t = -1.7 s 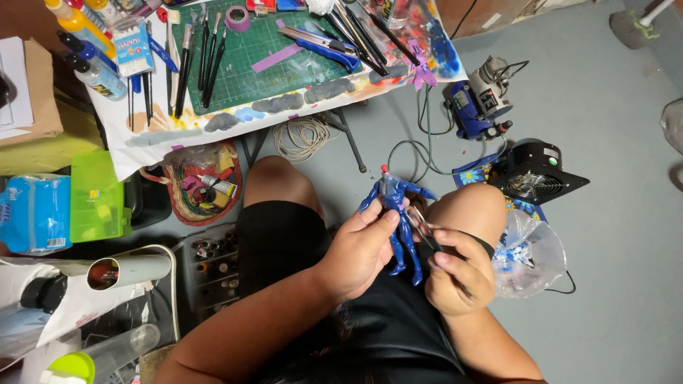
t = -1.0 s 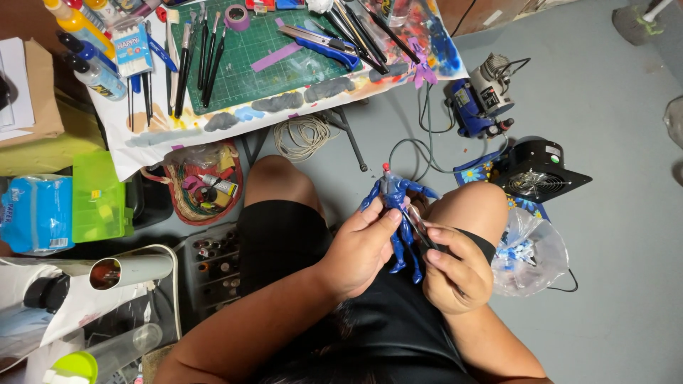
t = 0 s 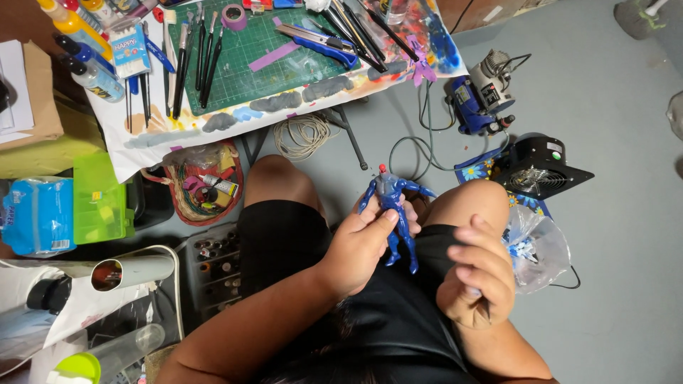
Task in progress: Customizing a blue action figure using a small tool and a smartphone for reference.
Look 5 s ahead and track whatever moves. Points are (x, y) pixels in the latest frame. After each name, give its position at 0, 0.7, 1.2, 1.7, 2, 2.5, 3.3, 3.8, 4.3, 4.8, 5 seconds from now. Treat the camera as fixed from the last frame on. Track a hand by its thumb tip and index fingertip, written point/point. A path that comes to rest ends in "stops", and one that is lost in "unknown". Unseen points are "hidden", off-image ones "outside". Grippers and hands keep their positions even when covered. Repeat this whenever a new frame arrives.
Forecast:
blue action figure: (393, 210) (408, 214) (411, 216) (409, 217) (408, 218) (405, 216) (397, 213) (408, 222) (411, 247) (400, 249) (399, 250)
black tweezers: (473, 292) (432, 237) (432, 239) (438, 242) (438, 242) (436, 241) (461, 264) (456, 233) (441, 242) (425, 251) (417, 250)
left hand: (393, 212)/(403, 201) (403, 218)/(404, 203) (405, 223)/(405, 210) (408, 226)/(408, 209) (408, 225)/(410, 209) (401, 222)/(405, 203) (398, 216)/(405, 204) (403, 226)/(417, 221) (409, 251)/(416, 247) (404, 246)/(410, 246) (405, 244)/(410, 244)
right hand: (476, 290)/(463, 273) (412, 219)/(416, 218) (419, 219)/(419, 222) (423, 218)/(421, 223) (423, 218)/(421, 224) (422, 216)/(420, 225) (438, 240)/(436, 235) (414, 226)/(427, 210) (435, 240)/(426, 240) (426, 249)/(425, 241) (424, 246)/(426, 239)

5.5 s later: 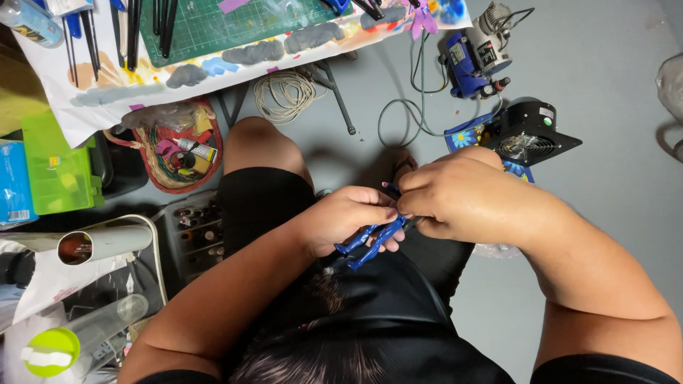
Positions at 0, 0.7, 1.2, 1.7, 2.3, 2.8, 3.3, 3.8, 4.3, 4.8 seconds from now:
blue action figure: (393, 221) (393, 221) (393, 221) (393, 221) (391, 205) (399, 206) (401, 203) (400, 203) (397, 202) (396, 198)
black tweezers: (411, 222) (411, 221) hidden hidden (532, 189) hidden hidden hidden hidden hidden
left hand: (398, 214)/(403, 216) (397, 213)/(402, 214) (396, 214)/(402, 213) (397, 215)/(402, 213) (383, 204)/(396, 201) (394, 210)/(404, 205) (398, 208)/(406, 202) (399, 209)/(408, 201) (398, 207)/(407, 201) (397, 204)/(408, 192)
right hand: (416, 217)/(428, 213) (415, 216)/(423, 215) (412, 215)/(418, 214) (411, 219)/(421, 214) (503, 162)/(501, 157) (412, 204)/(427, 161) (416, 208)/(436, 161) (413, 207)/(430, 160) (404, 203)/(421, 161) (403, 200)/(420, 162)

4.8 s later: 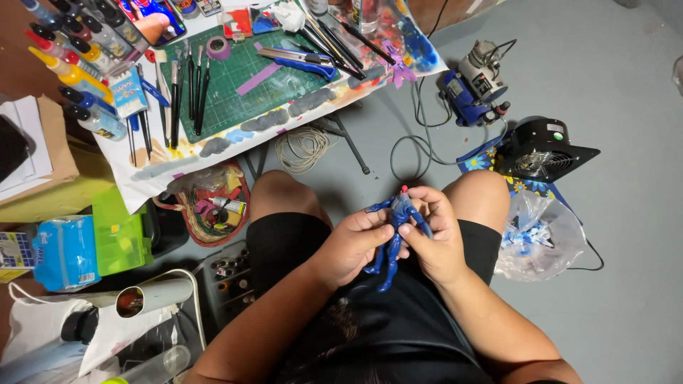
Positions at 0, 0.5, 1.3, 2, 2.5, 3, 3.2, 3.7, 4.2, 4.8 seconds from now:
blue action figure: (396, 225) (401, 212) (401, 216) (374, 203) (374, 201) (376, 197) (376, 193) (388, 207) (376, 209) (381, 225)
left hand: (397, 230)/(407, 219) (396, 225)/(388, 211) (388, 230)/(381, 223) (383, 208)/(374, 199) (382, 205)/(374, 199) (376, 203)/(366, 200) (381, 201)/(369, 197) (380, 208)/(389, 214) (369, 206)/(379, 200) (374, 219)/(392, 211)
right hand: (401, 226)/(412, 190) (405, 222)/(416, 190) (406, 220)/(407, 200) (426, 205)/(423, 180) (410, 209)/(409, 198) (377, 222)/(386, 199) (380, 220)/(383, 202) (391, 223)/(390, 219) (448, 202)/(424, 201) (446, 232)/(435, 221)

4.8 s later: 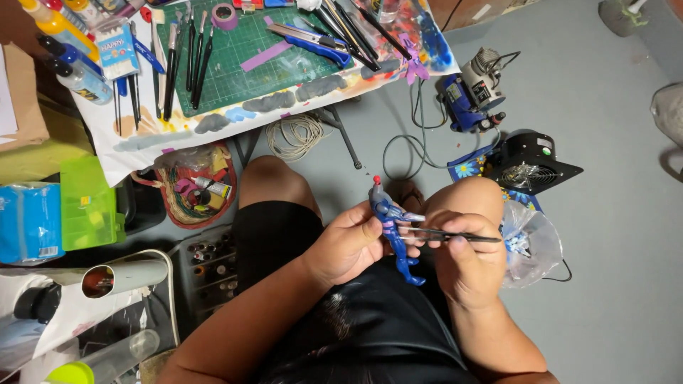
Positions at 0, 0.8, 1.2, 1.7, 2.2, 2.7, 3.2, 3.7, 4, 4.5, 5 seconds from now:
blue action figure: (388, 225) (392, 228) (395, 226) (392, 216) (395, 209) (395, 209) (393, 207) stops
black tweezers: (454, 235) (445, 228) (443, 221) (440, 241) (432, 226) (435, 212) (426, 210) (430, 212) (429, 216) stops
left hand: (383, 218)/(402, 212) (385, 226)/(406, 221) (390, 223)/(403, 221) (389, 213)/(397, 207) (390, 208)/(397, 199) (393, 209)/(398, 204) (389, 205)/(394, 202) stops
right hand: (456, 239)/(446, 227) (450, 229)/(441, 219) (448, 219)/(439, 213) (409, 233)/(410, 218) (403, 215)/(403, 204) (402, 208)/(407, 214) (404, 205)/(399, 207) stops

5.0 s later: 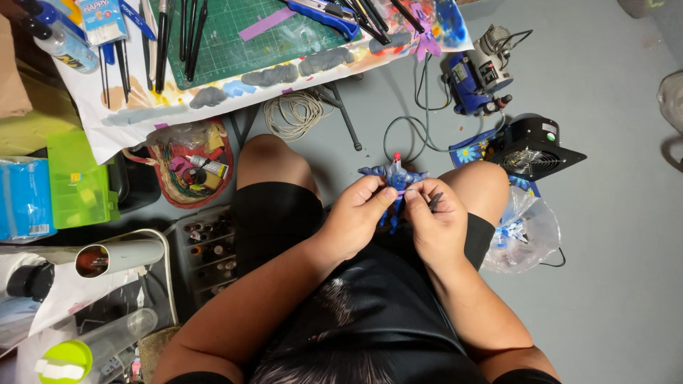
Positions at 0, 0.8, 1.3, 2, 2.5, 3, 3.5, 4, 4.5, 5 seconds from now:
black tweezers: (434, 202) (436, 201) (452, 219) (434, 213) (429, 204) (432, 203) (428, 200) (428, 199) (428, 201) (434, 200)
right hand: (410, 190)/(408, 190) (409, 191)/(409, 194) (421, 203)/(423, 197) (409, 202)/(410, 195) (411, 195)/(411, 206) (411, 195)/(413, 199) (409, 195)/(408, 202) (411, 193)/(408, 203) (410, 193)/(409, 204) (413, 193)/(411, 195)

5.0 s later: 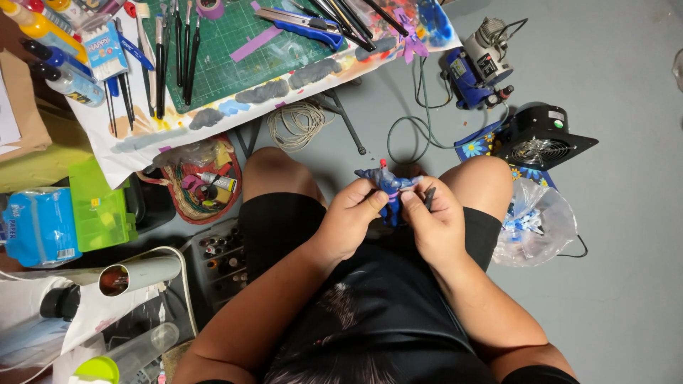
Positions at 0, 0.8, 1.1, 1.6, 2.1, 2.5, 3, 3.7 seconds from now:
blue action figure: (391, 193) (386, 193) (377, 189) (389, 181) (390, 176) (392, 175) (386, 174) (392, 182)
black tweezers: (429, 198) (435, 192) (425, 209) (428, 205) (426, 212) (430, 210) (426, 207) (428, 216)
left hand: (387, 194)/(394, 185) (381, 187)/(395, 180) (369, 178)/(388, 180) (381, 174)/(407, 167) (382, 172)/(401, 165) (373, 172)/(414, 159) (387, 180)/(405, 161) (389, 191)/(396, 179)
right hand: (409, 193)/(406, 195) (408, 188)/(413, 181) (399, 207)/(397, 196) (401, 207)/(401, 203) (392, 204)/(398, 197) (398, 201)/(400, 197) (398, 203)/(402, 194) (408, 202)/(406, 181)

